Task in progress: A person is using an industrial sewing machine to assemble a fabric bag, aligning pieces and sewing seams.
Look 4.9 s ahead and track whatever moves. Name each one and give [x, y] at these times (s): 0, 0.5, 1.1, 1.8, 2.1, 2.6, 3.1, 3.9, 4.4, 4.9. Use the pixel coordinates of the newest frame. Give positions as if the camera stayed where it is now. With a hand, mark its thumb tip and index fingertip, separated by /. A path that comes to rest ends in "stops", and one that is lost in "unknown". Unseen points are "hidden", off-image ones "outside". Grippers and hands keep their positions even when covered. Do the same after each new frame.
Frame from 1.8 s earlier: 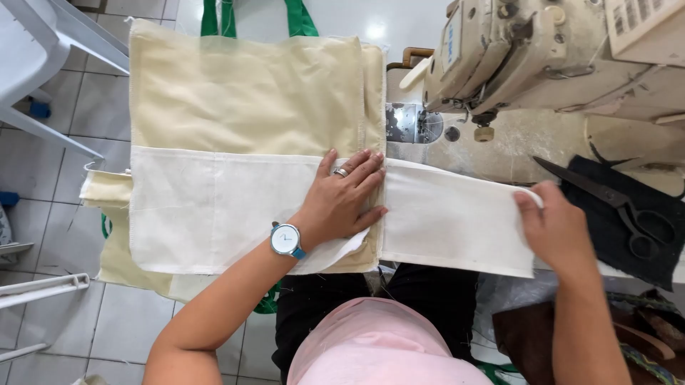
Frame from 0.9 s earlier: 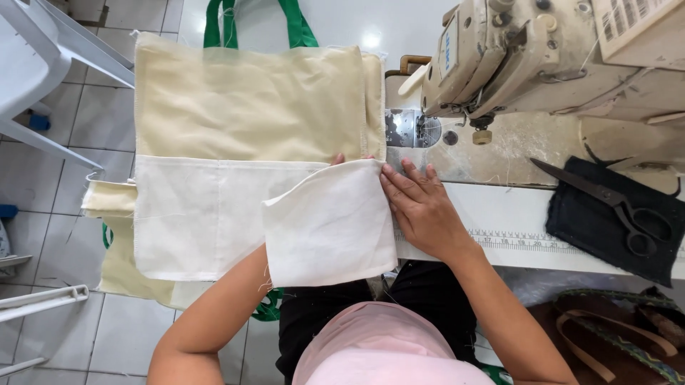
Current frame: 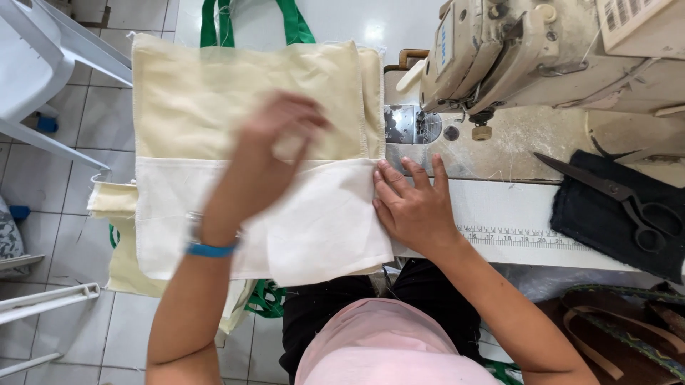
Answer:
beige and white tote bag with green handles: [260, 158] [260, 160] [296, 119] [296, 116] [294, 112] [298, 113] [294, 118] stops
large black scissors: [621, 194] [621, 194] [621, 194] [621, 194] [621, 194] [621, 194] [621, 194] [618, 182] [489, 164] [503, 171]
left hand: [309, 134]/[326, 135] [379, 210]/[378, 179] [417, 173]/[413, 146] [415, 168]/[410, 141] [412, 168]/[410, 138] [415, 164]/[411, 135] [411, 171]/[411, 140] [414, 171]/[415, 141] [413, 174]/[407, 148] [412, 173]/[406, 148]
right hand: [374, 196]/[375, 176] [378, 204]/[377, 174] [419, 170]/[419, 144] [427, 137]/[436, 117] [473, 123]/[462, 109] [668, 158]/[675, 149] [651, 167]/[668, 154] [602, 177]/[599, 170] [445, 145]/[463, 139] [460, 131]/[473, 143]

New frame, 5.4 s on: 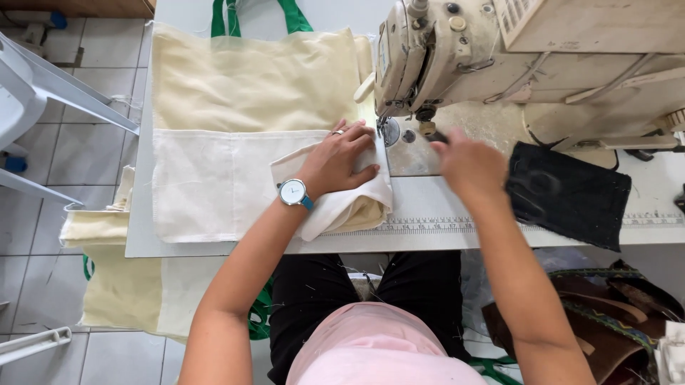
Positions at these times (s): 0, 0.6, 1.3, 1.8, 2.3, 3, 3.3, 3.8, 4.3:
beige and white tote bag with green handles: [265, 132] [267, 130] [270, 126] [276, 128] [277, 125] [271, 126] [269, 118] [268, 95] [267, 90]
large black scissors: [487, 163] [437, 162] [544, 177] [551, 170] stops
left hand: [379, 172]/[371, 151] [379, 171]/[371, 150] [384, 209]/[392, 193] [389, 184]/[393, 182] [380, 207]/[381, 187] [375, 203]/[386, 177] [376, 193]/[387, 166] [376, 161]/[381, 140] [372, 170]/[381, 157]
right hand: [435, 143]/[453, 144] [401, 137]/[416, 130] [497, 146]/[505, 132] [393, 208]/[391, 209] [386, 211]/[385, 212] [387, 207]/[387, 212] [385, 199]/[386, 201] [384, 170]/[385, 169] [385, 168]/[382, 162]

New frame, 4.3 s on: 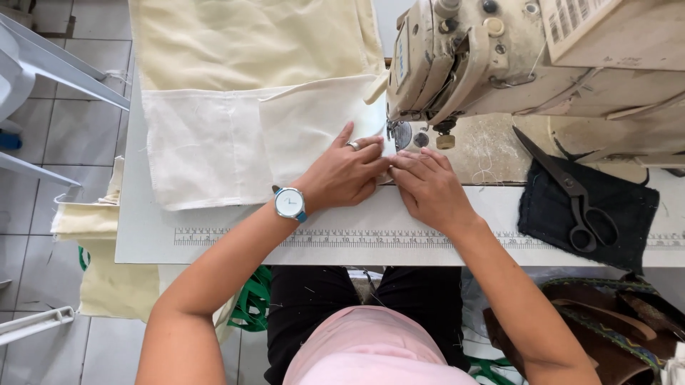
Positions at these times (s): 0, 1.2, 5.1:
beige and white tote bag with green handles: [262, 88] [261, 77] [216, 70]
beige and white tote bag with green handles: [101, 251] [101, 251] [106, 299]
left hand: [377, 178]/[386, 163] [377, 175]/[380, 163] [101, 323]/[101, 321]
right hand: [390, 178]/[387, 172] [416, 176]/[396, 158] [530, 191]/[515, 190]

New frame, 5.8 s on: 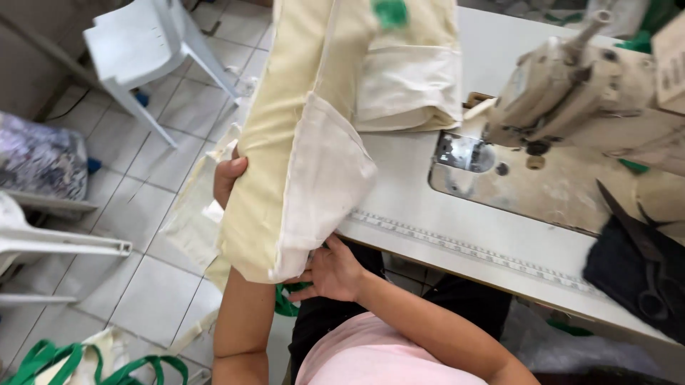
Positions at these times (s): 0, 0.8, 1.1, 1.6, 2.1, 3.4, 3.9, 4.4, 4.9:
beige and white tote bag with green handles: [305, 134] [367, 182] [354, 180] [352, 192] [361, 191] [360, 192] [356, 190] [377, 145] [381, 129]
left hand: [211, 201]/[208, 188] [463, 269]/[487, 264] [437, 250]/[444, 236] [450, 247]/[448, 234] [451, 240]/[464, 216] [476, 234]/[461, 241] [451, 236]/[458, 209] [463, 197]/[475, 172] [458, 187]/[469, 167]
right hand: [326, 226]/[284, 245] [617, 308]/[615, 288] [606, 304]/[595, 282] [606, 307]/[596, 279] [498, 299]/[505, 273] [450, 242]/[454, 224] [452, 243]/[457, 212] [470, 205]/[474, 175] [469, 200]/[476, 168]

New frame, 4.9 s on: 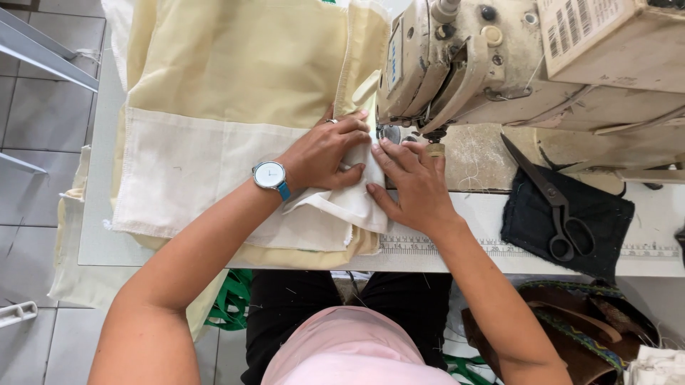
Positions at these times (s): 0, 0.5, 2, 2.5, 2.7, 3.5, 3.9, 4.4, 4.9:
beige and white tote bag with green handles: [252, 125] [249, 124] [253, 128] [257, 125] [259, 126] [258, 126] [258, 126] [254, 115] [254, 92]
left hand: [361, 169]/[368, 143] [359, 165]/[368, 138] [367, 223]/[377, 212] [378, 215]/[389, 212] [371, 218]/[372, 219] [380, 239]/[384, 188] [385, 221]/[390, 175] [369, 207]/[383, 178] [365, 188]/[378, 152]
right hand: [372, 187]/[372, 149] [609, 176]/[617, 160] [387, 242]/[380, 237] [388, 249]/[380, 245] [390, 249]/[378, 242] [387, 252]/[371, 239] [382, 251]/[373, 242] [381, 239]/[369, 226] [381, 219]/[370, 203]

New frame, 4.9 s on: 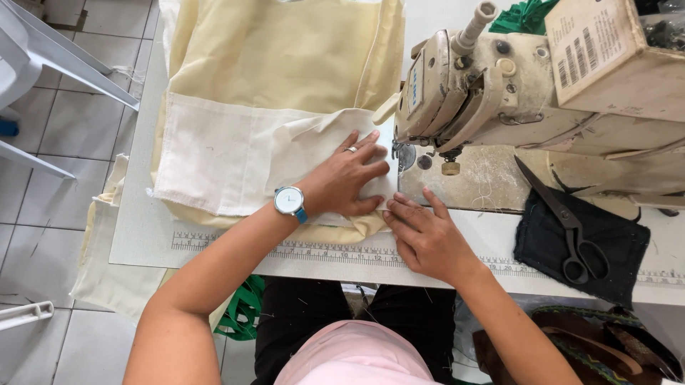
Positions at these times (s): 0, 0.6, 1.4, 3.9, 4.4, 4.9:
beige and white tote bag with green handles: [281, 110] [285, 89] [283, 86] [282, 60] [219, 93] [204, 172]
left hand: [380, 203]/[393, 170] [381, 174]/[389, 145] [386, 181]/[390, 171] [339, 110]/[329, 75] [283, 132]/[266, 99] [276, 204]/[254, 173]
right hand: [395, 233]/[384, 218] [394, 206]/[386, 189] [396, 208]/[395, 198] unknown

